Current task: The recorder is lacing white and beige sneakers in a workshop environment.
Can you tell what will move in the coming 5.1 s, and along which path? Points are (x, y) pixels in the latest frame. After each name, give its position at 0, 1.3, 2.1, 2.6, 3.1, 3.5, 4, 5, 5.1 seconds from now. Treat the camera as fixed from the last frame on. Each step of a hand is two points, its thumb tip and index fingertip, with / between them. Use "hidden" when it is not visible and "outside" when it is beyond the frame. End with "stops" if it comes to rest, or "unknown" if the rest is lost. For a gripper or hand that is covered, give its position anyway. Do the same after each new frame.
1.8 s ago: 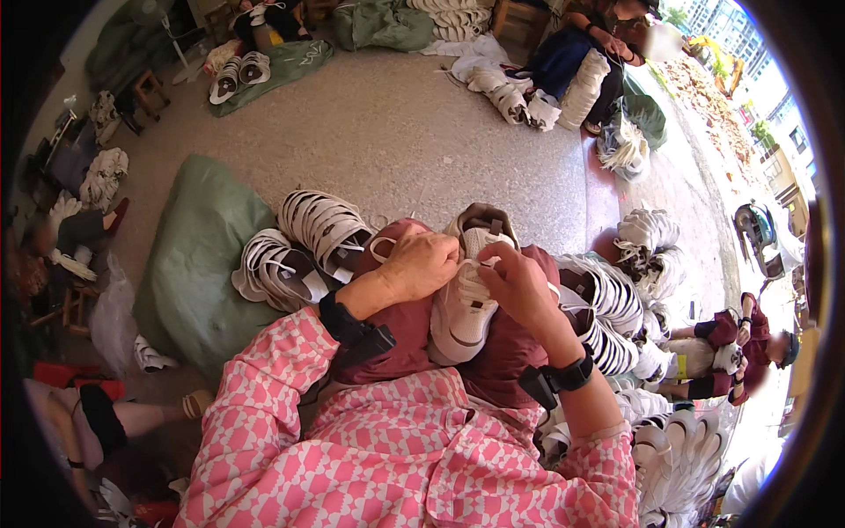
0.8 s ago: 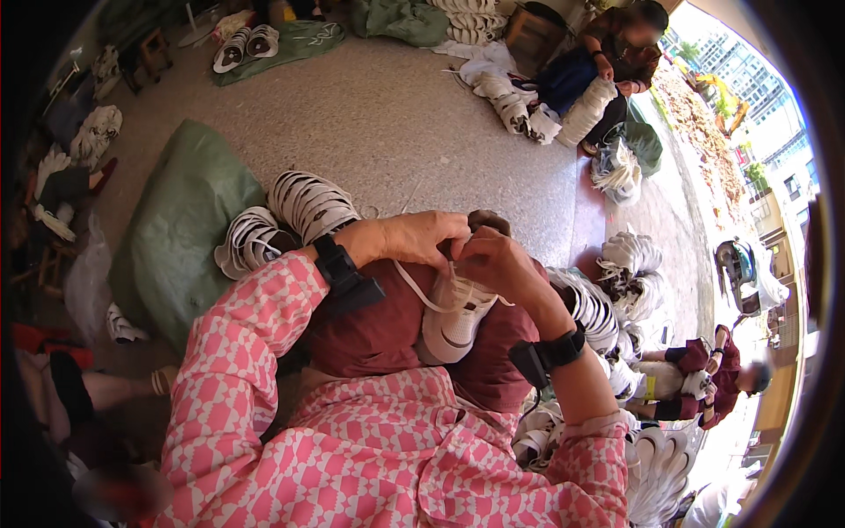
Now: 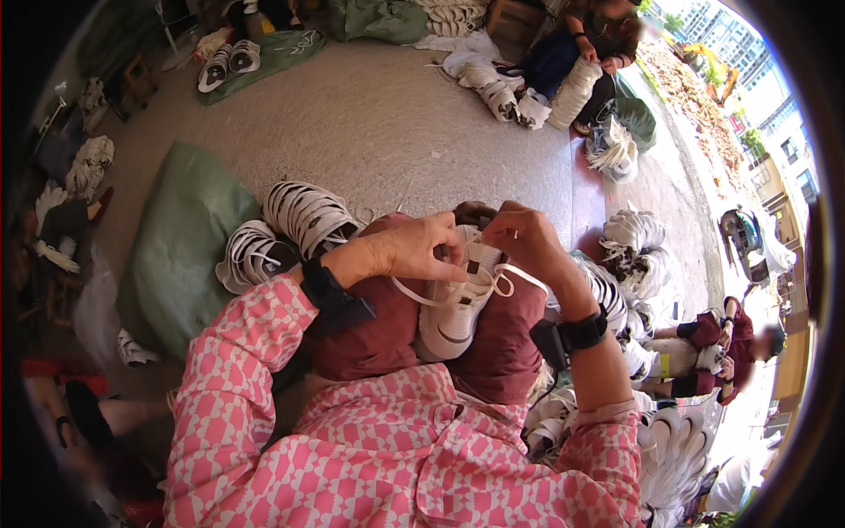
white shoelace: (483, 277) (472, 263) (483, 260) (477, 269) (473, 265) (476, 259) (473, 246) (460, 264) (462, 265)
left hand: (459, 285)/(450, 267) (431, 281)/(423, 274) (466, 246)/(462, 239) (468, 279)/(484, 252) (489, 232)/(491, 247) (495, 220)/(498, 233) (489, 195)/(496, 211) (370, 229)/(355, 220) (371, 220)/(358, 207)
right hand: (490, 240)/(489, 237) (500, 291)/(508, 285) (528, 250)/(521, 263) (520, 224)/(512, 210) (486, 262)/(488, 241) (483, 275)/(492, 278) (455, 276)/(453, 287) (547, 240)/(532, 233) (548, 239)/(533, 232)

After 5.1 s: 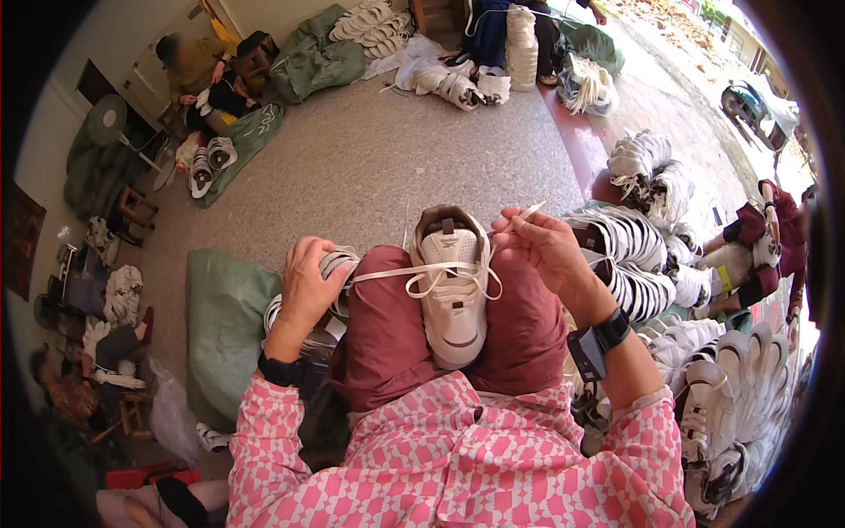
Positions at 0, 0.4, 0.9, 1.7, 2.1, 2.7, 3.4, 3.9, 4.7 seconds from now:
white shoelace: (446, 273) (461, 270) (454, 265) (478, 270) (476, 282) (460, 283) (465, 274) (469, 274) (450, 270)
left hand: (352, 265)/(337, 259) (439, 268)/(429, 260) (420, 266)/(410, 262) (464, 268)/(467, 260) (465, 265)/(461, 255) (464, 262)/(460, 256) (453, 269)/(448, 266) (457, 271)/(453, 264) (364, 273)/(368, 274)
right hand: (520, 214)/(506, 212) (533, 197)/(514, 195) (552, 211)/(538, 205) (528, 232)/(508, 223) (507, 248)/(501, 250) (484, 269)/(483, 268) (500, 260)/(505, 271) (504, 256)/(509, 269) (524, 224)/(513, 218)

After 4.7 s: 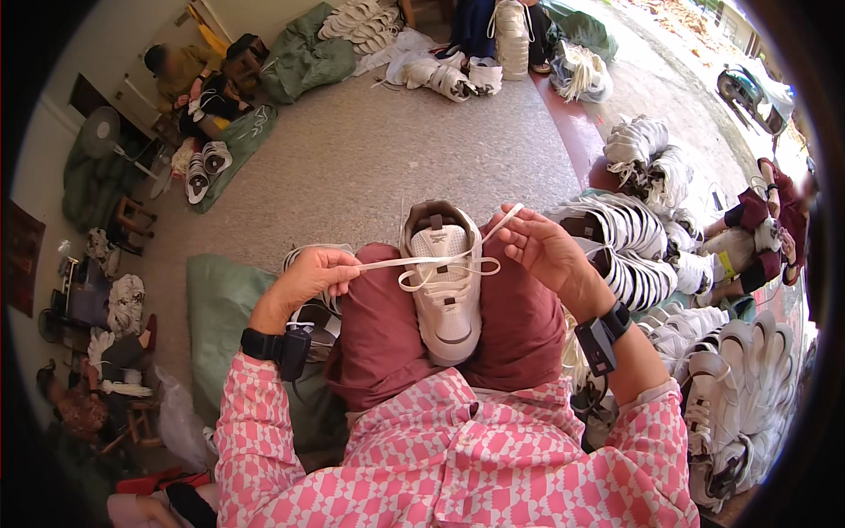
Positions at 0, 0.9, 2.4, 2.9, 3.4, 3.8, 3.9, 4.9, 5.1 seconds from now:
white shoelace: (444, 265) (464, 258) (466, 272) (447, 262) (440, 264) (440, 263) (439, 263) (439, 272) (449, 272)
left hand: (357, 271)/(362, 272) (452, 239)/(453, 231) (459, 247)/(455, 242) (415, 239)/(411, 238) (396, 233)/(391, 233) (396, 277)/(409, 278) (389, 264)/(406, 263) (390, 254)/(398, 257) (414, 268)/(414, 267)
right hand: (517, 216)/(506, 209) (537, 204)/(527, 207) (486, 235)/(483, 253) (493, 252)/(487, 237) (484, 256)/(476, 244) (494, 252)/(493, 241) (497, 251)/(495, 239) (441, 254)/(436, 247) (440, 255)/(433, 243)

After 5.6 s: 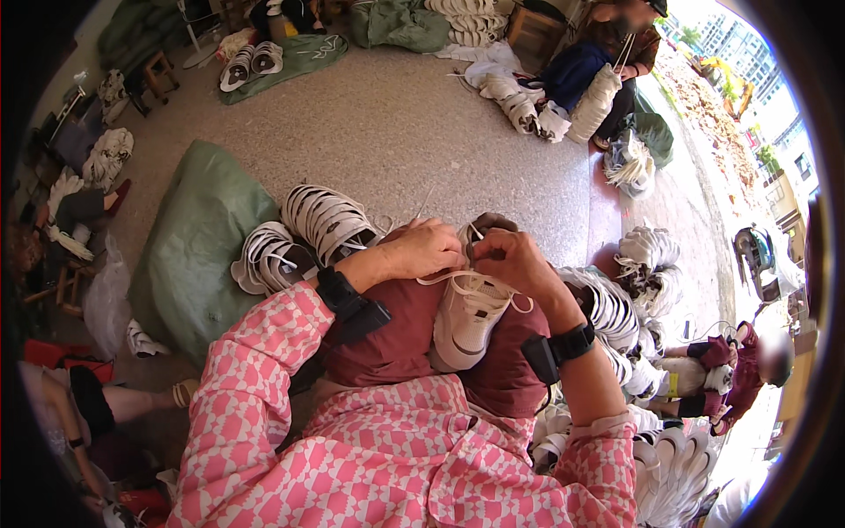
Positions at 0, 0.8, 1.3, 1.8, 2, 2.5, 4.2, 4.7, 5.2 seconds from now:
laced white and beige sneaker uppers: (470, 298) (476, 294) (478, 293) (477, 294) (478, 295) (476, 294) (502, 312) (484, 304) (525, 349)
white shoelace: (478, 285) (486, 280) (487, 279) (483, 284) (485, 285) (484, 287) (535, 346) (510, 324) (500, 324)
left hand: (459, 266)/(452, 266) (461, 274)/(453, 267) (466, 272)/(457, 264) (448, 295)/(450, 279) (450, 297)/(450, 285) (455, 294)/(453, 286) (495, 215)/(482, 231) (482, 197)/(482, 227) (493, 273)/(486, 262)
right hand: (479, 266)/(476, 253) (534, 259)/(534, 263) (541, 282)/(531, 273) (528, 293)/(523, 290) (525, 301)/(529, 295) (521, 321)/(521, 306) (560, 296)/(555, 263) (526, 274)/(524, 247) (564, 338)/(569, 305)

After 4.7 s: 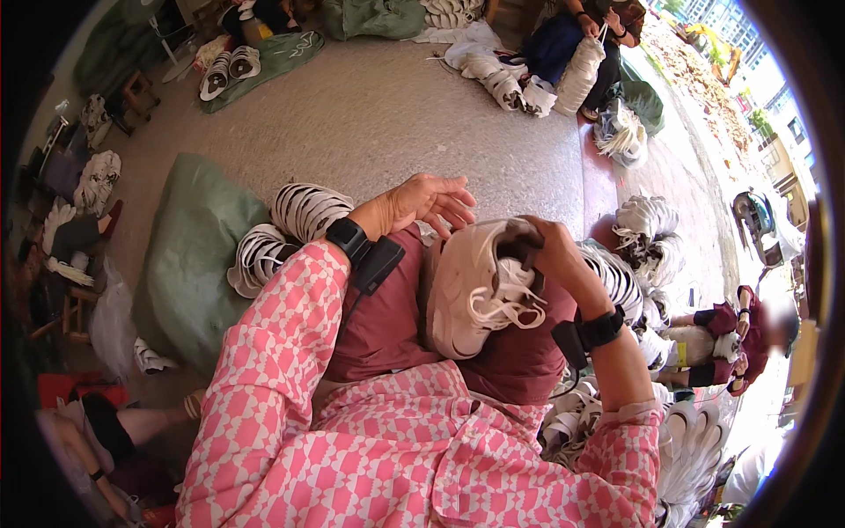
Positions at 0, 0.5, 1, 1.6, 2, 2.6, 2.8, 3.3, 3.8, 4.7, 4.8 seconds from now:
laced white and beige sneaker uppers: (478, 285) (524, 328) (472, 275) (477, 279) (451, 289) (457, 331) (438, 323) (419, 305) (436, 310) (611, 212) (605, 225)
white shoelace: (507, 304) (497, 304) (486, 305) (517, 282) (448, 313) (444, 381) (368, 370) (359, 334) (373, 337) (576, 188) (570, 199)
left hand: (464, 176)/(469, 206) (485, 253)/(478, 242) (483, 197)/(485, 236) (483, 199)/(480, 224) (464, 219)/(478, 221) (431, 351)/(462, 269) (394, 286)/(443, 223) (358, 280)/(377, 218) (383, 253)/(413, 224) (421, 252)/(417, 225) (421, 251)/(417, 226)
right hand: (519, 251)/(514, 224) (562, 315)/(564, 280) (521, 237)/(519, 204) (522, 227)/(517, 210) (483, 249)/(489, 232) (499, 290)/(483, 284) (532, 308)/(495, 283) (476, 354)/(460, 301) (489, 362)/(472, 307) (618, 216)/(611, 203) (609, 222)/(604, 213)

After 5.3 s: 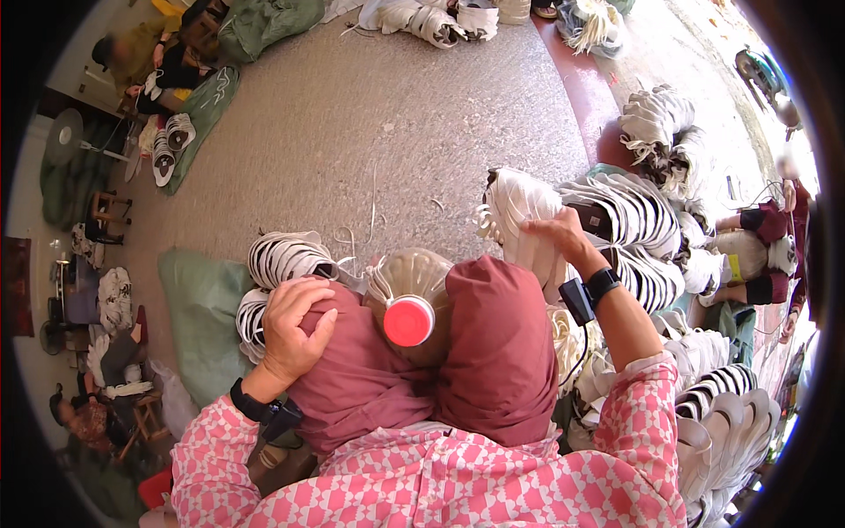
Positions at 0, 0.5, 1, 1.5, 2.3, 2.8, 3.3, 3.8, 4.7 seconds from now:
laced white and beige sneaker uppers: (526, 222) (513, 213) (511, 214) (495, 203) stops
white shoelace: (487, 220) (477, 202) (476, 199) hidden hidden hidden hidden hidden hidden
stack of unlaced white sneaker uppers: (252, 321) (252, 321) (252, 321) (252, 321) (271, 329) (272, 332) (274, 331) (285, 371) hidden
left hand: (332, 313)/(328, 294) (324, 309)/(326, 290) (322, 309)/(326, 292) (329, 310)/(329, 290) (303, 345)/(298, 345) (293, 340)/(275, 336) (288, 335)/(278, 346) (301, 373)/(283, 363) unknown
right hand: (527, 227)/(530, 225) (517, 211)/(518, 210) (511, 210)/(514, 213) (529, 242)/(536, 233) (507, 325)/(491, 300) (507, 323)/(498, 296) (515, 319)/(505, 293) (507, 322)/(495, 296) unknown

